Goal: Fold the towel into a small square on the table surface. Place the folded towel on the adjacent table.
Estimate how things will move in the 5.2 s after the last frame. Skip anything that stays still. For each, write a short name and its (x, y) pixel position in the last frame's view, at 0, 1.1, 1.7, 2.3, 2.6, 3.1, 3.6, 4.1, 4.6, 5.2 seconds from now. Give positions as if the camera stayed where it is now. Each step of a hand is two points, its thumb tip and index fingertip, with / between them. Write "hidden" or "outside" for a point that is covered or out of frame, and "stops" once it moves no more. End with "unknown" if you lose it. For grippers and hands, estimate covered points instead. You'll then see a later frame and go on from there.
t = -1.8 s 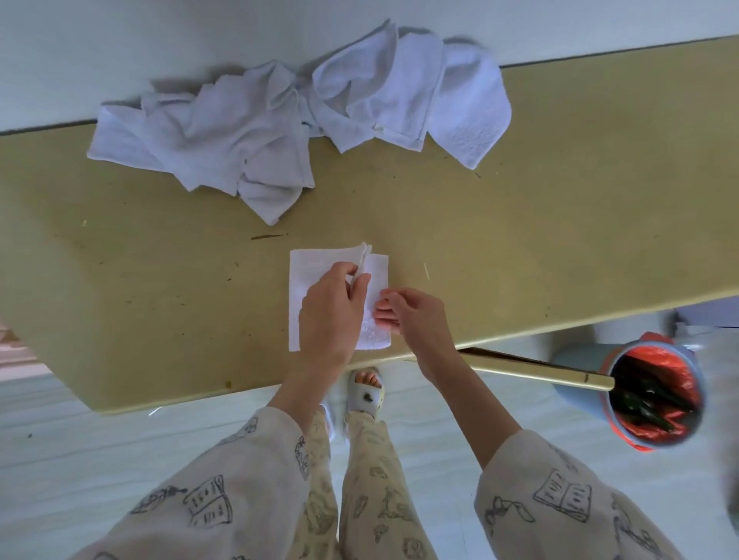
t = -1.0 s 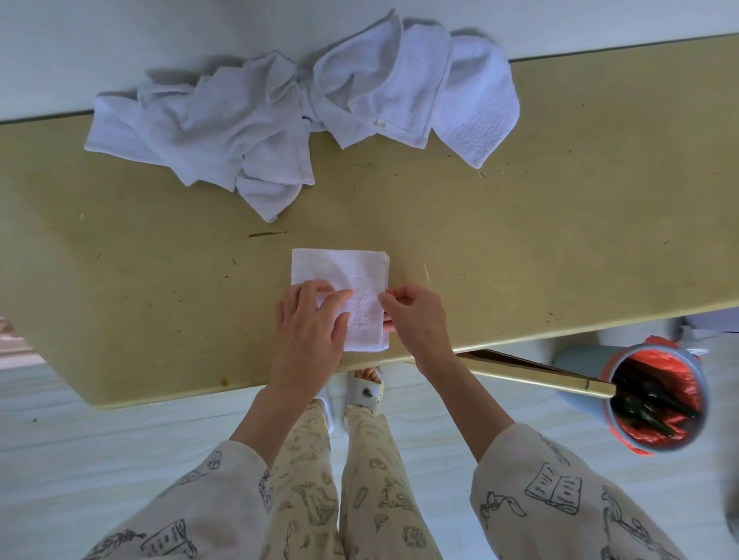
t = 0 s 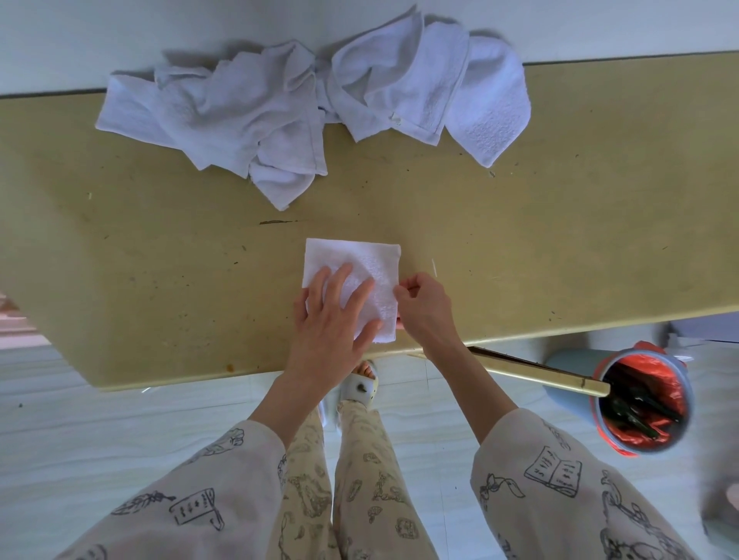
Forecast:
plain white towel: (351, 290) (350, 290) (352, 290) (351, 292) (318, 306) (290, 308) outside outside hidden hidden
left hand: (374, 317)/(364, 283) (324, 290)/(331, 257) (337, 286)/(325, 248) (231, 316)/(237, 294) (195, 335)/(208, 313) (133, 358)/(150, 334) outside outside outside unknown
right hand: (400, 288)/(394, 290) (371, 283)/(375, 252) (362, 285)/(381, 252) (358, 267)/(399, 263) (319, 277)/(360, 271) (303, 271)/(315, 267) outside unknown

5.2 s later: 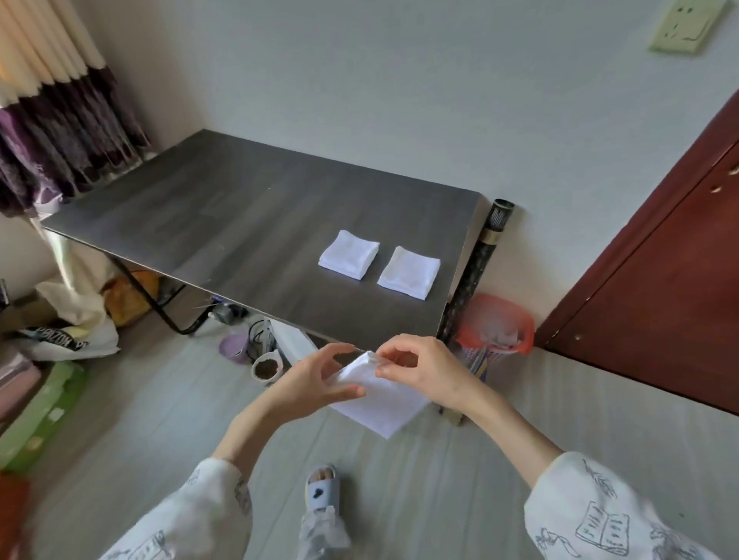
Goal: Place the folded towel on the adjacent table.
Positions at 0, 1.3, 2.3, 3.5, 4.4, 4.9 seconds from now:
plain white towel: (380, 396) (347, 219) (347, 227) (348, 235) stops
left hand: (371, 394)/(358, 347) (344, 216)/(345, 228) (342, 227)/(341, 235) (335, 241)/(335, 239) (329, 250)/(329, 246) (327, 247)/(327, 242)
right hand: (374, 369)/(373, 363) (374, 238)/(371, 244) (374, 243)/(374, 248) (369, 252)/(375, 256) (362, 263)/(367, 267) (362, 266)/(367, 269)

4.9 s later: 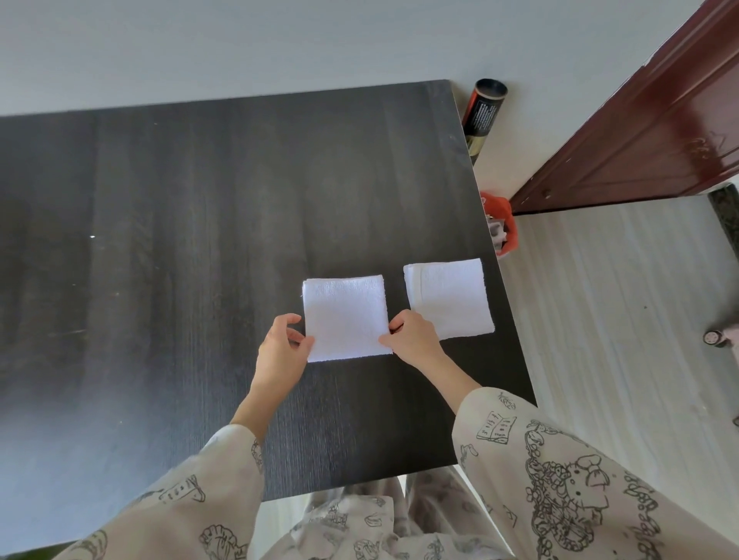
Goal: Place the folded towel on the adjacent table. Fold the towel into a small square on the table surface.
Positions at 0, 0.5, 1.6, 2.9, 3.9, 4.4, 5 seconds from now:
plain white towel: (346, 319) (376, 344) hidden hidden hidden hidden hidden
left hand: (310, 334)/(297, 316) (487, 369)/(481, 350) outside outside outside outside outside
right hand: (381, 333)/(388, 328) (566, 390)/(556, 382) outside outside outside outside outside

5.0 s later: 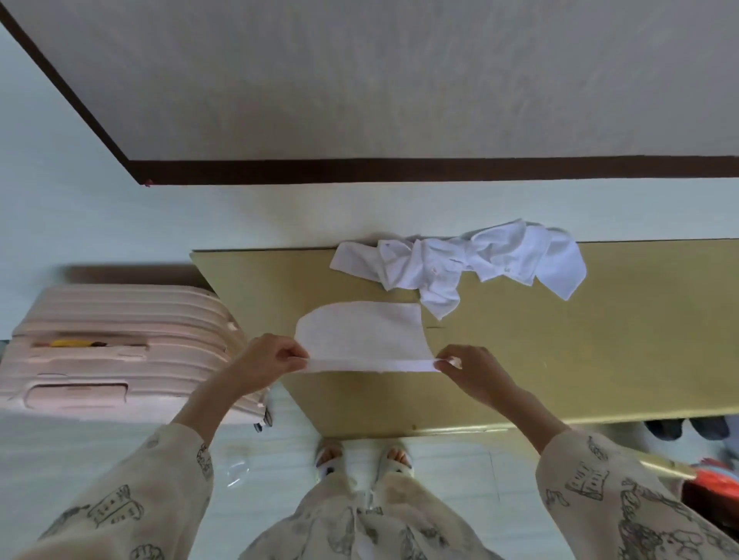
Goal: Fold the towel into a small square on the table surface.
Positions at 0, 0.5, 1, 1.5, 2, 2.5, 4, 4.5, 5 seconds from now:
white towel with small red label: (365, 338) (365, 339) (361, 330) (362, 331) (366, 333) (366, 332) (378, 328) (420, 327) (425, 328)
left hand: (304, 365)/(307, 362) (312, 347)/(313, 346) (314, 330)/(312, 332) (314, 327)/(307, 333) (368, 358)/(366, 341) (307, 351)/(293, 337) (336, 324)/(332, 332) (415, 332)/(407, 338) (422, 337)/(421, 340)
right hand: (437, 361)/(435, 361) (423, 345)/(425, 352) (419, 327)/(423, 342) (420, 324)/(426, 337) (378, 350)/(382, 336) (384, 358)/(396, 334) (357, 354)/(361, 331) (436, 356)/(426, 352) (435, 353)/(428, 364)

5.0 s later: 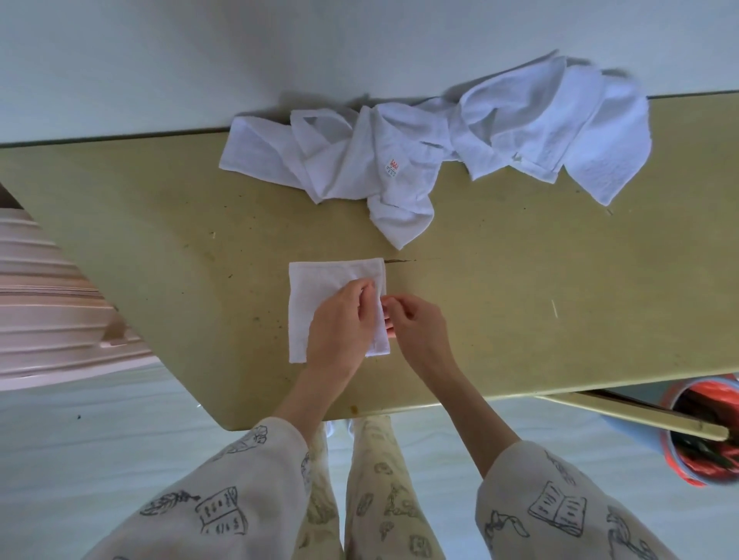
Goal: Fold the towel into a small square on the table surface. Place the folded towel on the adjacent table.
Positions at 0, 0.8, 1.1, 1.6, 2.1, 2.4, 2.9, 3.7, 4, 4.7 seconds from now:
white towel with small red label: (336, 309) (341, 307) (341, 308) (341, 308) (336, 308) (335, 307) (329, 329) (318, 334) (247, 372) hidden
left hand: (367, 283)/(371, 283) (332, 331)/(340, 312) (344, 321)/(347, 290) (349, 329)/(350, 286) (318, 315)/(306, 271) (320, 316)/(306, 273) (304, 348)/(300, 311) (244, 363)/(254, 321) (95, 504)/(90, 452) unknown
right hand: (390, 304)/(379, 319) (386, 302)/(379, 302) (386, 299)/(383, 295) (389, 269)/(389, 281) (345, 298)/(361, 265) (345, 299)/(362, 265) (366, 297)/(381, 285) (329, 303)/(340, 284) (193, 364)/(230, 364) unknown

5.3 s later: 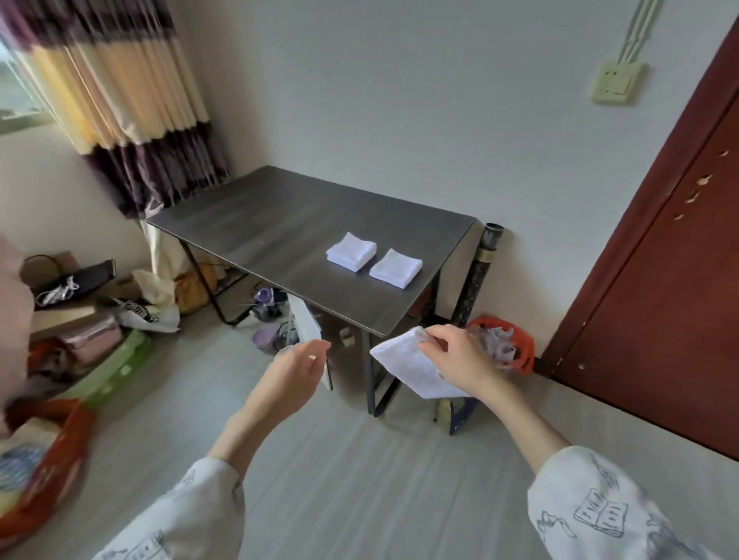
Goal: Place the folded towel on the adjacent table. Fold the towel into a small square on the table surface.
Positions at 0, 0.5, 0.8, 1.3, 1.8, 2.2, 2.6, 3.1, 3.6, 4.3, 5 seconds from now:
white towel with small red label: (417, 365) (377, 270) (367, 241) (385, 247) (395, 266) (396, 270) (395, 273) (395, 265) (395, 265) hidden hidden
left hand: (319, 352)/(331, 344) (371, 250)/(368, 251) (370, 221)/(369, 225) (381, 223)/(382, 230) (388, 247)/(387, 252) (388, 250)/(388, 255) (389, 253)/(388, 257) (381, 244)/(383, 245) (405, 284)/(412, 289) outside unknown
right hand: (421, 337)/(424, 351) (377, 245)/(375, 245) (379, 226)/(379, 228) (400, 244)/(400, 252) (414, 257)/(414, 260) (416, 260)/(418, 262) (417, 264)/(419, 266) (424, 265)/(425, 268) (439, 314)/(438, 318) outside unknown

